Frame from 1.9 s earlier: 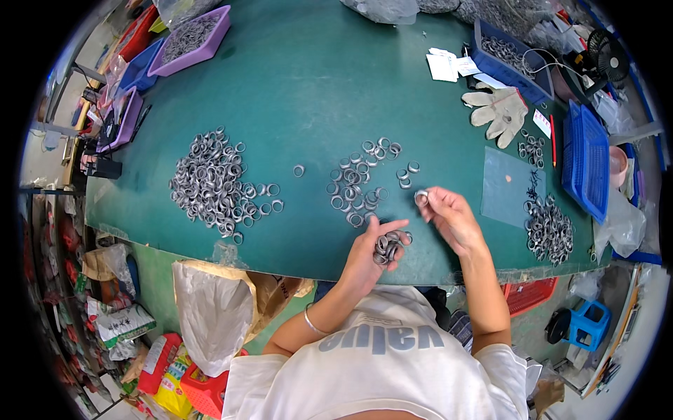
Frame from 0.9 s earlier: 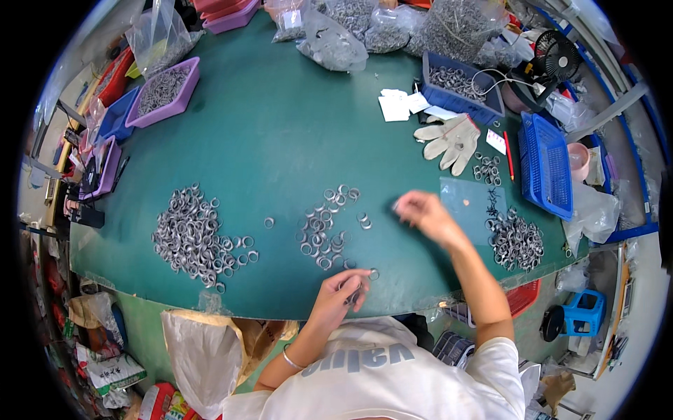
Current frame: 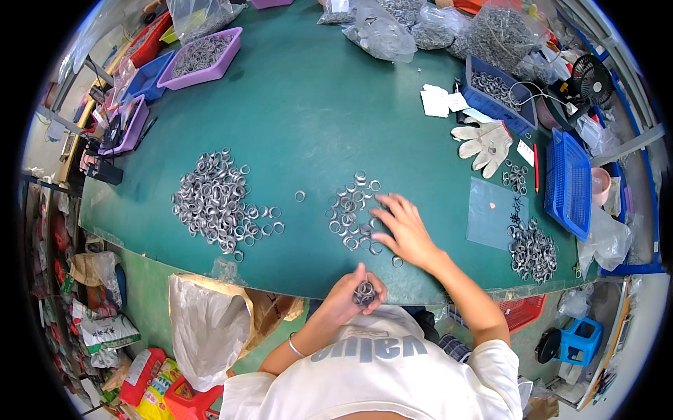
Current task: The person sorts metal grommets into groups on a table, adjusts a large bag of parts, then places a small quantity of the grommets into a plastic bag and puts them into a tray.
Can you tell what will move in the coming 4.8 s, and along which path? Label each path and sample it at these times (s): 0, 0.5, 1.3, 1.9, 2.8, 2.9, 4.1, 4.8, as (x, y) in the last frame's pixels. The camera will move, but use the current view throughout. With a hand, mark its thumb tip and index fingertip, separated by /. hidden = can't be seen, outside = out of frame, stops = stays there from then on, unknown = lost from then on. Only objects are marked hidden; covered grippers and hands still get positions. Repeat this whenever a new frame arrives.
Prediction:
handful of metal grommets: (364, 293) (367, 296) (370, 298) (375, 290) (384, 283) (379, 281) hidden hidden
metal grommet: hidden hidden (411, 224) (408, 239) (423, 250) (418, 248) (414, 256) hidden
left hand: (364, 269)/(380, 286) (378, 276)/(391, 280) (382, 279)/(392, 279) (383, 274)/(393, 270) (391, 276)/(401, 272) (390, 275)/(400, 269) (284, 202)/(283, 192) (367, 286)/(378, 271)
right hand: (378, 233)/(376, 211) (415, 231)/(411, 221) (416, 234)/(416, 228) (413, 250)/(412, 236) (422, 243)/(423, 240) (420, 247)/(421, 244) (414, 256)/(417, 250) (392, 251)/(395, 238)

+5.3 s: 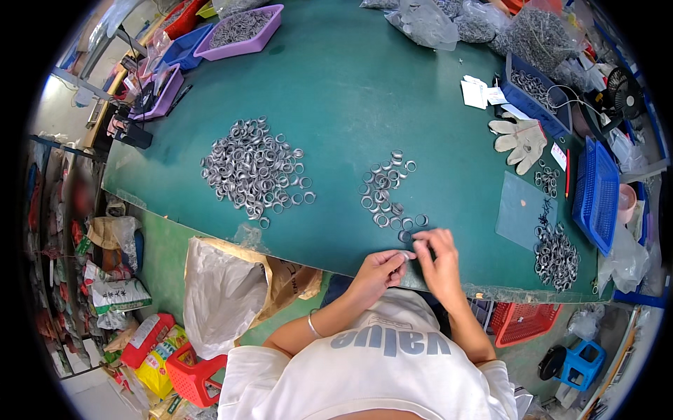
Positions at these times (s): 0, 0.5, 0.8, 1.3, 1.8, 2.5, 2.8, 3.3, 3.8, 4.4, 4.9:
handful of metal grommets: hidden (396, 263) (395, 281) (387, 272) (392, 269) (389, 261) (391, 263) (383, 265) (387, 261) (382, 273) (379, 274)
left hand: (402, 256)/(414, 258) (399, 251)/(412, 247) (403, 270)/(415, 273) (387, 252)/(401, 253) (389, 246)/(405, 248) (385, 245)/(399, 241) (390, 251)/(400, 245) (387, 247)/(399, 249) (383, 240)/(397, 242) (388, 253)/(400, 250) (388, 254)/(398, 255)
right hand: (420, 244)/(420, 240) (416, 253)/(416, 249) (428, 249)/(433, 239) (409, 249)/(410, 237) (406, 254)/(409, 247) (399, 260)/(401, 249) (405, 209)/(406, 203) (402, 236)/(396, 221) (402, 259)/(400, 250) (414, 217)/(413, 210) (396, 220)/(398, 212)

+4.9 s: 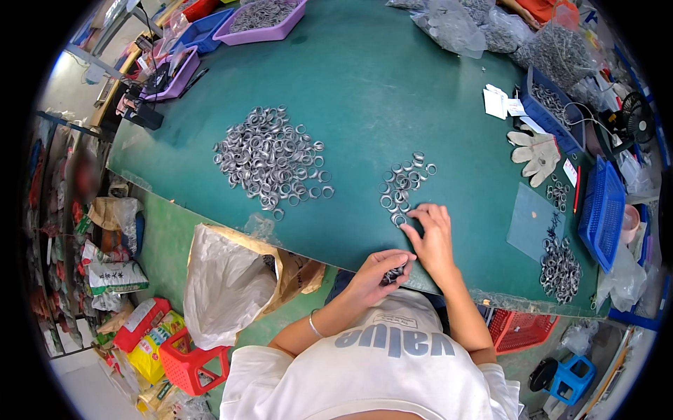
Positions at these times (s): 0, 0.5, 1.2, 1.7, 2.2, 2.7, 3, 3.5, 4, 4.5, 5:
handful of metal grommets: (392, 275) (389, 265) (387, 257) hidden hidden hidden hidden hidden hidden hidden hidden
left hand: (402, 255)/(413, 257) (392, 245)/(401, 241) (393, 239)/(402, 237) (320, 170)/(319, 161) (318, 176)/(318, 157) (402, 206)/(411, 189) (422, 267)/(432, 252) (425, 290)/(438, 282) (422, 286)/(435, 280) (415, 275)/(428, 274) (415, 262)/(429, 262)
right hand: (412, 222)/(415, 214) (407, 258)/(406, 248) (404, 242)/(401, 233) (392, 205)/(394, 177) (421, 240)/(419, 227) (447, 243)/(448, 239) (452, 265)/(450, 263) (454, 234)/(454, 229) (453, 239)/(455, 235) (434, 256)/(440, 242) (430, 268)/(432, 261)

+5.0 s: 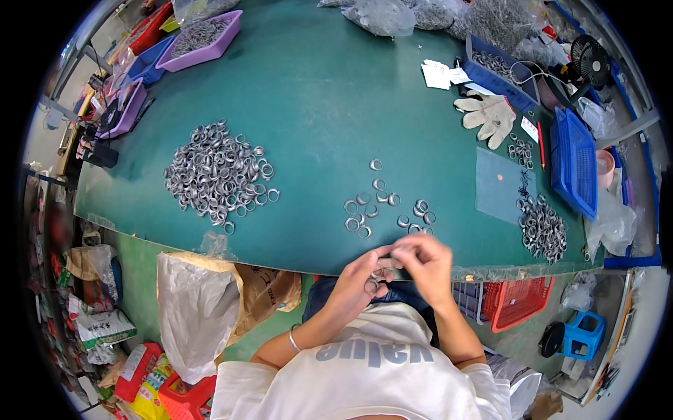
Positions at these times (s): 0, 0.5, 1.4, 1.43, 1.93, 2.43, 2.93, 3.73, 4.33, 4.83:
handful of metal grommets: (375, 280) (376, 275) (376, 265) (375, 274) (384, 269) (387, 269) (379, 275) (380, 272) (378, 269) (371, 264)
left hand: (377, 251)/(394, 248) (376, 255)/(391, 251) (382, 253)/(395, 252) (382, 255)/(396, 254) (391, 258)/(398, 247) (389, 251)/(399, 247) (389, 256)/(400, 249) (388, 252)/(397, 244) (383, 252)/(393, 241) (370, 241)/(386, 245)
right hand: (395, 253)/(395, 245) (393, 249)/(395, 241) (405, 259)/(409, 248) (412, 253)/(418, 243) (404, 252)/(406, 248) (405, 255)/(404, 253) (423, 216)/(427, 207) (422, 223)/(424, 218) (393, 211)/(395, 196) (381, 249)/(375, 241)

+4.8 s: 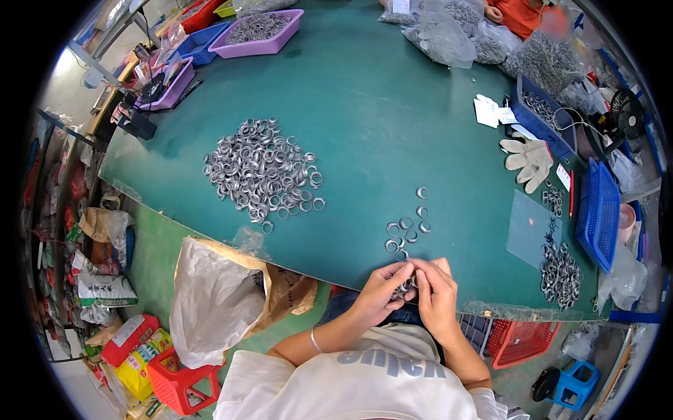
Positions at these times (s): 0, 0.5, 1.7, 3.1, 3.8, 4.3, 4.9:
left hand: (407, 265)/(420, 271) (396, 269)/(407, 261) (389, 269)/(405, 264) (383, 278)/(395, 271) (381, 262)/(395, 260) (375, 267)/(387, 265) (384, 269)/(396, 270)
right hand: (416, 275)/(412, 266) (429, 233)/(432, 228) (421, 249)/(422, 240) (406, 265)/(409, 257) (398, 264)/(399, 257) (390, 246)/(395, 232) (404, 232)/(408, 226)

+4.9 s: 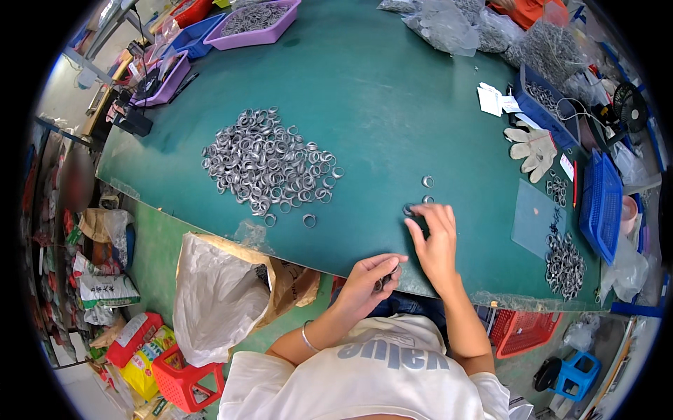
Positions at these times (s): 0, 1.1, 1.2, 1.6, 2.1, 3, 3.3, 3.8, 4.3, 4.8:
handful of metal grommets: (385, 279) (386, 265) (389, 265) (390, 252) hidden hidden hidden hidden hidden hidden
metal grommet: (427, 181) (428, 182) (431, 184) (396, 240) hidden hidden hidden hidden hidden hidden
left hand: (391, 260)/(403, 262) (390, 244)/(401, 243) (393, 246)/(402, 244) (392, 239)/(401, 235) (298, 167)/(295, 151) (501, 201)/(510, 185) (528, 229)/(539, 221) (530, 238)/(538, 232) (564, 145)/(566, 133) (506, 28)/(497, 20)
right hand: (411, 222)/(415, 217) (430, 194)/(433, 188) (433, 189)/(436, 185) (407, 236)/(409, 237) (437, 260)/(432, 263) unknown

